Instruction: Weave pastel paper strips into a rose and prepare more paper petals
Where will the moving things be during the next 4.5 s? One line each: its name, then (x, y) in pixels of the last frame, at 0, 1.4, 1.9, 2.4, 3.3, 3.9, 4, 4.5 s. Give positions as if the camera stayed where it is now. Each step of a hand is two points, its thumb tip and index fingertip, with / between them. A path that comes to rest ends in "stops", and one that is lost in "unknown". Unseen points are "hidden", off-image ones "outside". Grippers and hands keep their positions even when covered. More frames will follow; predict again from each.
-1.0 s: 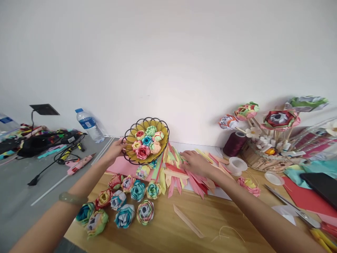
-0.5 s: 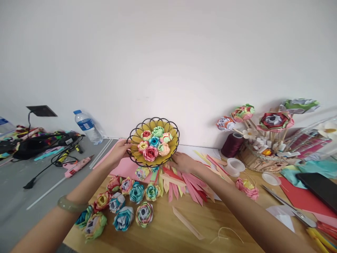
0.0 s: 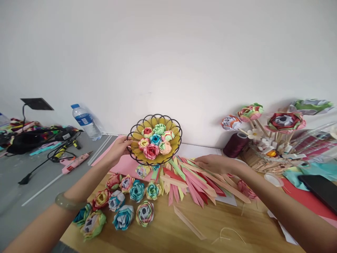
yellow basket of paper roses: (155, 140) (140, 148) (128, 149) stops
pink paper rose with yellow center: (247, 190) (247, 190) (247, 190) (254, 192) (254, 180) (255, 182) (256, 182) (259, 185)
left hand: (137, 142)/(135, 141) (123, 149)/(122, 151) unknown
right hand: (196, 160)/(194, 159) (217, 165)/(211, 164) (265, 172)/(253, 168) (250, 200)/(245, 178) (266, 191)/(259, 194) (273, 196)/(265, 194) (277, 197)/(270, 194) (271, 195)/(265, 198)

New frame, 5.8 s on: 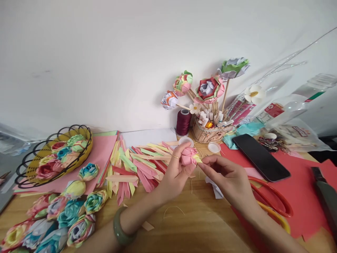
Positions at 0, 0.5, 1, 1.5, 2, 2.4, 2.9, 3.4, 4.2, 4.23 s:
pink paper rose with yellow center: (190, 157) (191, 159) (193, 160) (192, 158) (195, 163) stops
left hand: (194, 162)/(191, 143) (197, 165)/(193, 148) (197, 166)/(196, 150) (195, 163)/(193, 148) (200, 170)/(198, 154) (199, 170)/(200, 156) (195, 165)/(195, 152) (193, 163)/(193, 149) (197, 167)/(195, 152) (197, 166)/(194, 152)
right hand: (199, 165)/(199, 165) (202, 163)/(200, 165) (204, 164)/(203, 167) (206, 161)/(200, 163) (205, 164)/(201, 166) (203, 162)/(199, 167) (199, 166)/(199, 167) (202, 163)/(200, 167) stops

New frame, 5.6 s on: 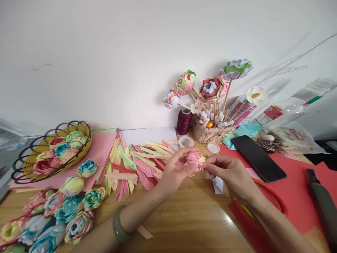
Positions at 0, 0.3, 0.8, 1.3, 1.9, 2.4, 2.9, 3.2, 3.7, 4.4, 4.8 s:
pink paper rose with yellow center: (195, 162) (193, 160) (194, 161) (193, 160) (195, 162) (196, 163) (190, 163) (189, 169) (190, 166) (192, 160) (193, 160)
left hand: (197, 164)/(196, 150) (196, 163)/(195, 150) (197, 162)/(195, 150) (194, 159)/(194, 149) (195, 161)/(197, 150) (196, 162)/(197, 151) (182, 149)/(196, 150) (184, 149)/(199, 161) (185, 150)/(195, 158) (186, 154)/(192, 150) (187, 156)/(194, 151)
right hand: (201, 166)/(203, 170) (202, 162)/(199, 167) (202, 161)/(202, 168) (201, 162)/(198, 166) (199, 165)/(203, 171) (199, 165)/(203, 171) (211, 163)/(206, 158) (201, 171)/(200, 170) (203, 174)/(197, 171) (201, 161)/(203, 173) (202, 164)/(203, 170)

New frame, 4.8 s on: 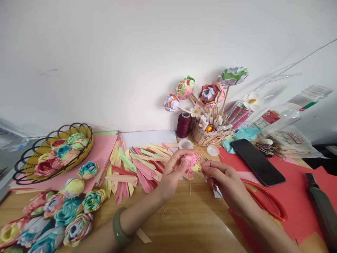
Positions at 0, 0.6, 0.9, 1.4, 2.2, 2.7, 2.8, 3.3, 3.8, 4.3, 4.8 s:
pink paper rose with yellow center: (192, 163) (193, 163) (193, 169) (192, 170) (192, 171) (193, 164) (192, 161) (196, 168) (198, 170) (197, 170) (194, 167)
left hand: (186, 159)/(193, 154) (192, 164)/(195, 152) (193, 161)/(197, 151) (196, 161)/(199, 159) (196, 161)/(199, 159) (201, 171)/(195, 151) (203, 175)/(194, 149) (201, 177)/(202, 157) (196, 173)/(206, 162) (196, 173)/(203, 161) (200, 175)/(196, 155)
right hand: (201, 167)/(202, 173) (201, 167)/(200, 170) (206, 168)/(203, 169) (204, 167)/(198, 167) (201, 168)/(198, 169) (211, 160)/(211, 167) (210, 161)/(207, 168) (203, 167)/(204, 172) (202, 169)/(202, 172) (204, 170)/(203, 172) (205, 163)/(204, 170)

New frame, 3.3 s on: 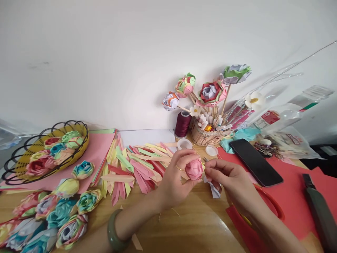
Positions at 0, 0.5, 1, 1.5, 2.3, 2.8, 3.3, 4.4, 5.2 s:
left hand: (200, 177)/(201, 157) (194, 173)/(205, 163) (194, 174)/(203, 161) (198, 175)/(195, 155) (202, 177)/(197, 156) (202, 179)/(199, 158) (195, 174)/(202, 160) (198, 176)/(204, 159) (199, 177)/(203, 158)
right hand: (202, 168)/(203, 172) (201, 169)/(201, 172) (202, 171)/(202, 173) (205, 163)/(203, 170) (204, 163)/(202, 175) (204, 167)/(200, 172) (203, 166)/(201, 172) (204, 166)/(208, 178) (203, 167)/(206, 175)

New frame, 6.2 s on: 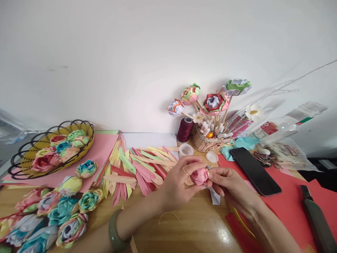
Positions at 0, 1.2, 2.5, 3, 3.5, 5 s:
right hand: (205, 174)/(207, 183) (205, 174)/(206, 179) (205, 173)/(204, 179) (204, 178)/(207, 180) (206, 171)/(201, 173) (201, 174)/(204, 178)

